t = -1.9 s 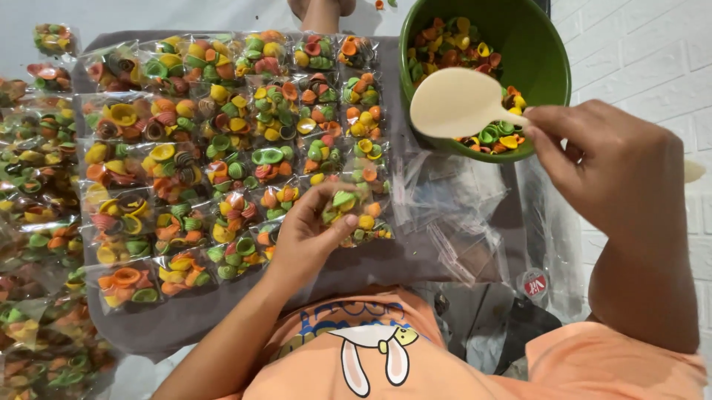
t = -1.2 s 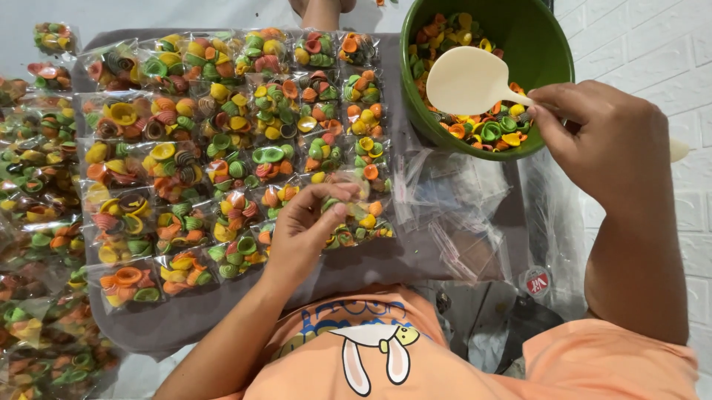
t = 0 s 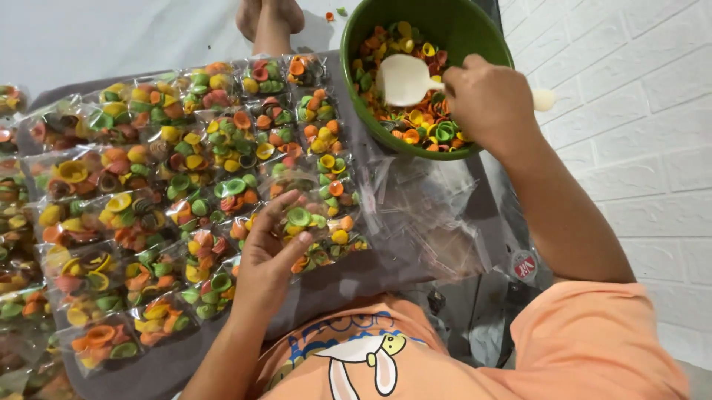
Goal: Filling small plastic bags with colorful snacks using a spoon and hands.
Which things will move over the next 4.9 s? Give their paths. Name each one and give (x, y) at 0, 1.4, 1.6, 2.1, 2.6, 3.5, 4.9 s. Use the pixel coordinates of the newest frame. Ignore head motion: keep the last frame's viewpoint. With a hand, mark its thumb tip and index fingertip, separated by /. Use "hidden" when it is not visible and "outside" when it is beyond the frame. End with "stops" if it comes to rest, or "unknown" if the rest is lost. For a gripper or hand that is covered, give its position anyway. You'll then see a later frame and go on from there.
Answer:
cream plastic spoon: (435, 86) (445, 91) (448, 92) (421, 129) (377, 160) (438, 108) (423, 100)
small clear plastic snack bag: (298, 218) (301, 221) (300, 222) (308, 228) (316, 226) (299, 235) (334, 232)
left hand: (310, 239)/(298, 194) (310, 243)/(302, 199) (310, 245)/(300, 200) (315, 246)/(306, 206) (321, 249)/(311, 209) (308, 241)/(310, 222) (311, 231)/(311, 230)
right hand: (451, 84)/(457, 84) (461, 94)/(465, 89) (466, 94)/(468, 88) (447, 134)/(443, 125) (405, 162)/(399, 152) (455, 108)/(456, 90) (362, 229)/(360, 212)

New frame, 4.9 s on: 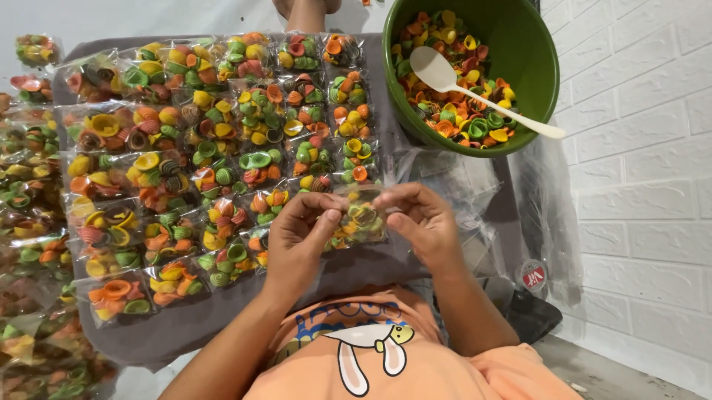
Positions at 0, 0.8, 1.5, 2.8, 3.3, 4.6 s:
small clear plastic snack bag: (360, 213) (366, 223) (365, 217) (346, 214) (272, 180) hidden
left hand: (339, 209)/(338, 208) (357, 229)/(354, 215) (369, 233)/(349, 194) (343, 230)/(308, 179) (271, 219)/(213, 171) (424, 356)/(445, 339)
right hand: (389, 214)/(387, 197) (383, 221)/(383, 206) (403, 218)/(382, 224) (369, 224)/(373, 197) (294, 192)/(298, 148) (521, 203)/(541, 163)

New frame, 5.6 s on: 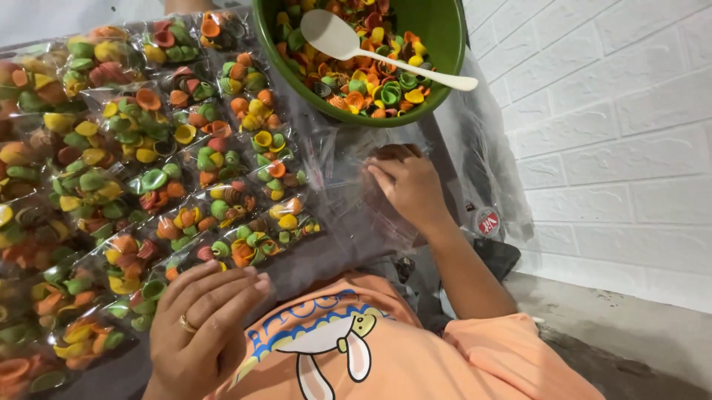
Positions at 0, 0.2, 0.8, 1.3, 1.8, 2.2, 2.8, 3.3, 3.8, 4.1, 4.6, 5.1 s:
small clear plastic snack bag: (373, 178) (379, 178) (282, 219) (276, 239) (261, 234) (252, 241) (273, 245) (267, 246) (263, 250) (267, 247) (266, 253) (228, 245)
left hand: (245, 298)/(264, 286) (239, 296)/(260, 273) (265, 227)/(259, 222) (279, 231)/(272, 224) (276, 234)/(259, 228) (265, 241)/(245, 229) (284, 279)/(271, 243) (256, 261)/(258, 250) (246, 264)/(237, 253) (247, 263)/(238, 253) (245, 259)/(236, 252) (225, 250)/(223, 236)
right hand: (373, 171)/(370, 163) (395, 162)/(391, 151) (342, 204)/(302, 190) (292, 251)/(287, 226) (302, 243)/(295, 217) (288, 249)/(283, 226) (290, 252)/(284, 245) (291, 264)/(285, 258) (291, 266)/(277, 248) (296, 256)/(288, 251) (300, 255)/(287, 244) (316, 249)/(310, 222)

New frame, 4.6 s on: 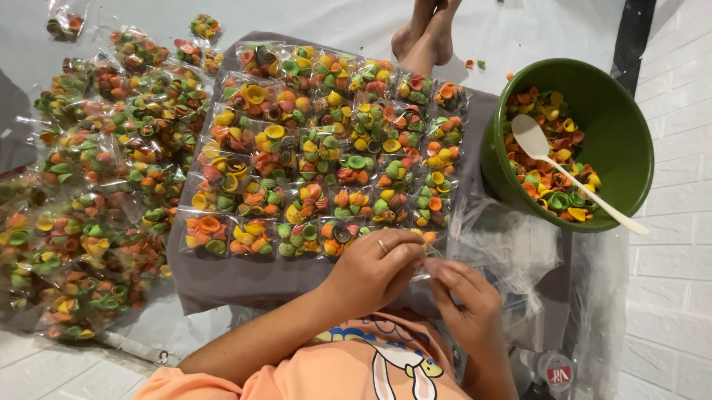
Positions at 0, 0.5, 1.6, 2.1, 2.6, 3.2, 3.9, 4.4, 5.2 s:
cream plastic spoon: (555, 164) (555, 164) (555, 164) (555, 164) (555, 164) (555, 164) (586, 168) (649, 113) (583, 150)
small clear plastic snack bag: (423, 268) (408, 243) (435, 256) (427, 255) (425, 262) (422, 281) (407, 254) (409, 248) (412, 247)
left hand: (418, 262)/(420, 252) (403, 245)/(409, 234) (411, 257)/(414, 215) (410, 257)/(408, 205) (430, 294)/(427, 228) (417, 297)/(441, 237) (417, 279)/(433, 235) (418, 274)/(435, 232) (421, 272)/(439, 230)
right hand: (433, 286)/(433, 271) (460, 291)/(477, 268) (447, 276)/(438, 272) (419, 300)/(432, 263) (450, 279)/(442, 261) (427, 307)/(432, 265) (611, 203)/(630, 174) (681, 132)/(675, 138) (606, 167)/(601, 156)

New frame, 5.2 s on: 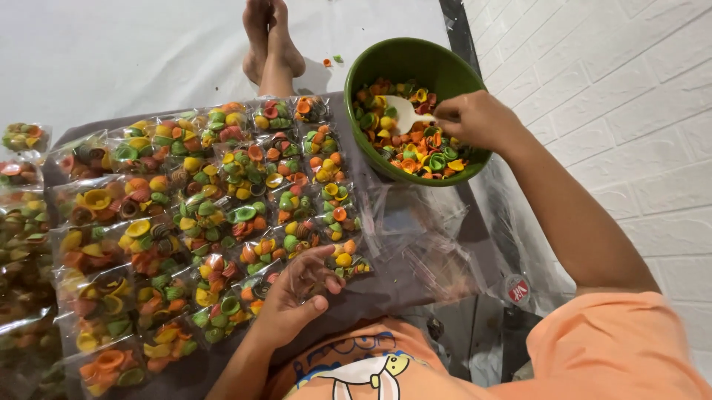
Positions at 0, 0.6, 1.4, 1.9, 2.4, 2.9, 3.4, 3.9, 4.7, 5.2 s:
cream plastic spoon: (424, 118) (438, 137) (387, 210) (364, 215) (363, 215) (482, 99) (488, 139) (465, 127) (439, 152) (436, 162)
small clear plastic snack bag: (313, 279) (313, 258) (324, 256) (323, 263) (329, 259) (292, 246) stops
left hand: (329, 299)/(332, 250) (333, 268)/(329, 230) (341, 264)/(329, 256) (343, 273)/(335, 235) (339, 282)/(343, 240) (304, 256)/(294, 212) (285, 244)/(292, 211) (292, 243)/(296, 215) (308, 256)/(297, 212) (307, 251)/(304, 226)
right hand: (444, 124)/(438, 117) (460, 144)/(461, 141) (421, 209)/(417, 205) (414, 216)/(423, 210) (418, 214)/(414, 211) (515, 108)/(519, 103) (517, 150)/(517, 156) (495, 132)/(494, 136) (464, 160)/(461, 151) (467, 167)/(462, 161)

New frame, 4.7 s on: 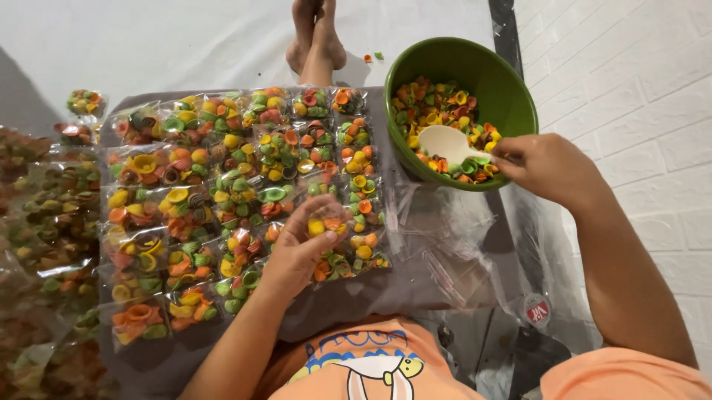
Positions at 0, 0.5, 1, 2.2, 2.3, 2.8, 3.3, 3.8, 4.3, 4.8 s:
cream plastic spoon: (476, 153) (472, 163) (490, 157) (412, 189) (416, 184) (484, 147) (460, 143) (454, 131) stops
small clear plastic snack bag: (324, 222) (322, 223) (336, 227) (352, 229) (347, 226) (329, 223) (330, 229) (333, 207) (332, 213) (336, 213)
left hand: (334, 239)/(329, 196) (335, 234)/(334, 210) (336, 236)/(338, 203) (353, 256)/(349, 217) (352, 249)/(349, 210) (341, 237)/(334, 216) (342, 237)/(334, 230) (347, 223)/(342, 199) (341, 226)/(336, 199) (340, 221)/(339, 200)
right hand: (501, 164)/(498, 156) (503, 172)/(498, 166) (517, 167)/(515, 163) (452, 194)/(449, 190) (454, 189)/(452, 180) (501, 167)/(504, 159) (473, 154)/(478, 153) (397, 213)/(395, 191) (338, 234)/(340, 194) (348, 212)/(347, 197)

